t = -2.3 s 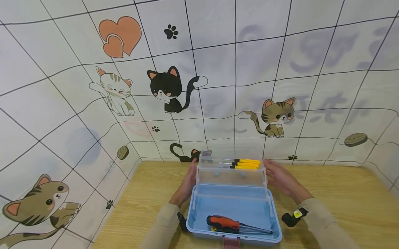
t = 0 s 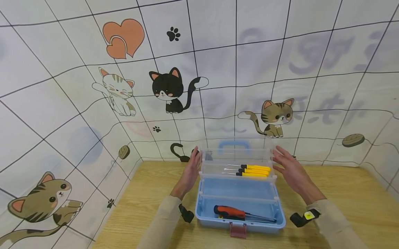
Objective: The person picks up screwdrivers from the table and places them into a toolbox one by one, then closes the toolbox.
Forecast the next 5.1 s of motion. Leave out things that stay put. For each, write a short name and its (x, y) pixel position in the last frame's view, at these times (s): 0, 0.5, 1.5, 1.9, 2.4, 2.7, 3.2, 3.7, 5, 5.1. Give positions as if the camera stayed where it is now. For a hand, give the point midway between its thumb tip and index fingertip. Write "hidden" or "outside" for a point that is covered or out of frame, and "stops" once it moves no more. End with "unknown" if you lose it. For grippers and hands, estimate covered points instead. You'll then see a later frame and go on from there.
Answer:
left hand: (197, 151) (197, 149) (197, 152) (195, 156) (197, 159) (196, 160) (196, 165) (197, 173) (199, 185) (199, 186)
right hand: (279, 149) (280, 150) (286, 156) (287, 159) (287, 163) (286, 164) (287, 170) (288, 181) (286, 197) (286, 197)

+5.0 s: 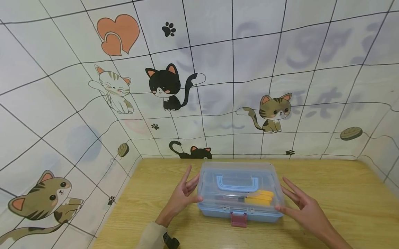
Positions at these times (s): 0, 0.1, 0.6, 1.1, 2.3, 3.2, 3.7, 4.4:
left hand: (198, 182) (198, 182) (199, 183) (218, 179) (232, 179) (232, 179) unknown
right hand: (284, 192) (283, 192) (285, 193) (269, 192) (237, 224) (236, 230) (236, 229) (235, 217)

